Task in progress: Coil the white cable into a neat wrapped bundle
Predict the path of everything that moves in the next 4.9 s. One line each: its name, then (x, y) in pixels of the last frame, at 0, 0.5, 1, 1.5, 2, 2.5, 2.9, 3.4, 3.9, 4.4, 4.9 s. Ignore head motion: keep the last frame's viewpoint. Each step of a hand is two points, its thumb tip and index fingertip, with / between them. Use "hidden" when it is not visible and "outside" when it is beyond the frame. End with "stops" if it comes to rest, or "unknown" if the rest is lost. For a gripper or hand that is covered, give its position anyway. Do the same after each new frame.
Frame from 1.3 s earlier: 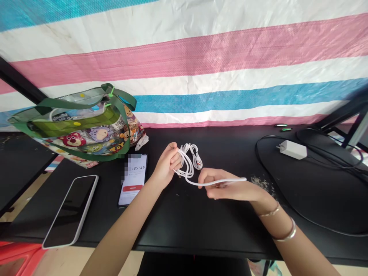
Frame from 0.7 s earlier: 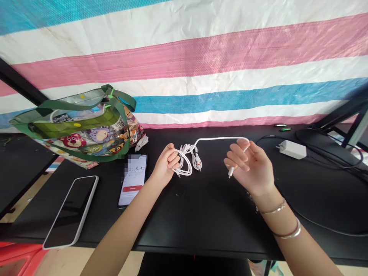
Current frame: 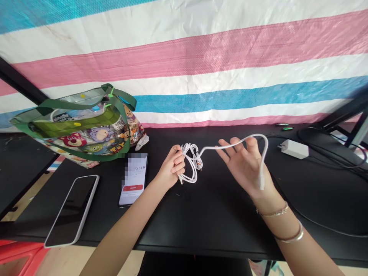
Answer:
left hand: (186, 150)/(179, 151) (188, 149)/(182, 151) (190, 150)/(184, 152) (197, 155)/(192, 156) (197, 157)/(194, 156) (193, 151)/(189, 153) (193, 153)/(188, 154) (191, 150)/(192, 150) (192, 152)/(191, 153) (195, 151)/(192, 148) (196, 154)/(191, 145)
right hand: (239, 147)/(236, 144) (218, 155)/(221, 155) (200, 169)/(197, 166) (195, 175)/(193, 177) (194, 174)/(196, 175) (189, 178)/(190, 182) (189, 178)/(191, 184) (190, 174)/(190, 179) (190, 176)/(192, 181) (190, 176)/(192, 182) (192, 177)/(192, 186)

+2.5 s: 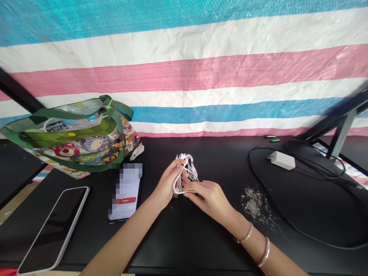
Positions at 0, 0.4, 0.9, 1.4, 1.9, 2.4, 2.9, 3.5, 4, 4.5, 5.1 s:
white charging cable: (181, 179) (179, 180) (179, 179) (180, 178) (182, 179) (184, 180) (185, 181) (185, 182) stops
left hand: (188, 163)/(184, 164) (188, 165)/(182, 165) (186, 162)/(186, 161) (187, 164)/(186, 164) (190, 163)/(187, 159) (190, 166)/(186, 156) (191, 166)/(187, 156) (190, 167)/(189, 156) (192, 170)/(190, 158) (192, 168)/(194, 168) (193, 168)/(193, 172)
right hand: (184, 191)/(184, 195) (184, 190)/(185, 196) (185, 186)/(184, 192) (184, 188)/(187, 193) (185, 188)/(187, 195) (187, 190)/(187, 199) (187, 190)/(185, 197) (189, 183)/(183, 186) (189, 182)/(193, 176) (195, 177)/(192, 179) (197, 175)/(196, 182)

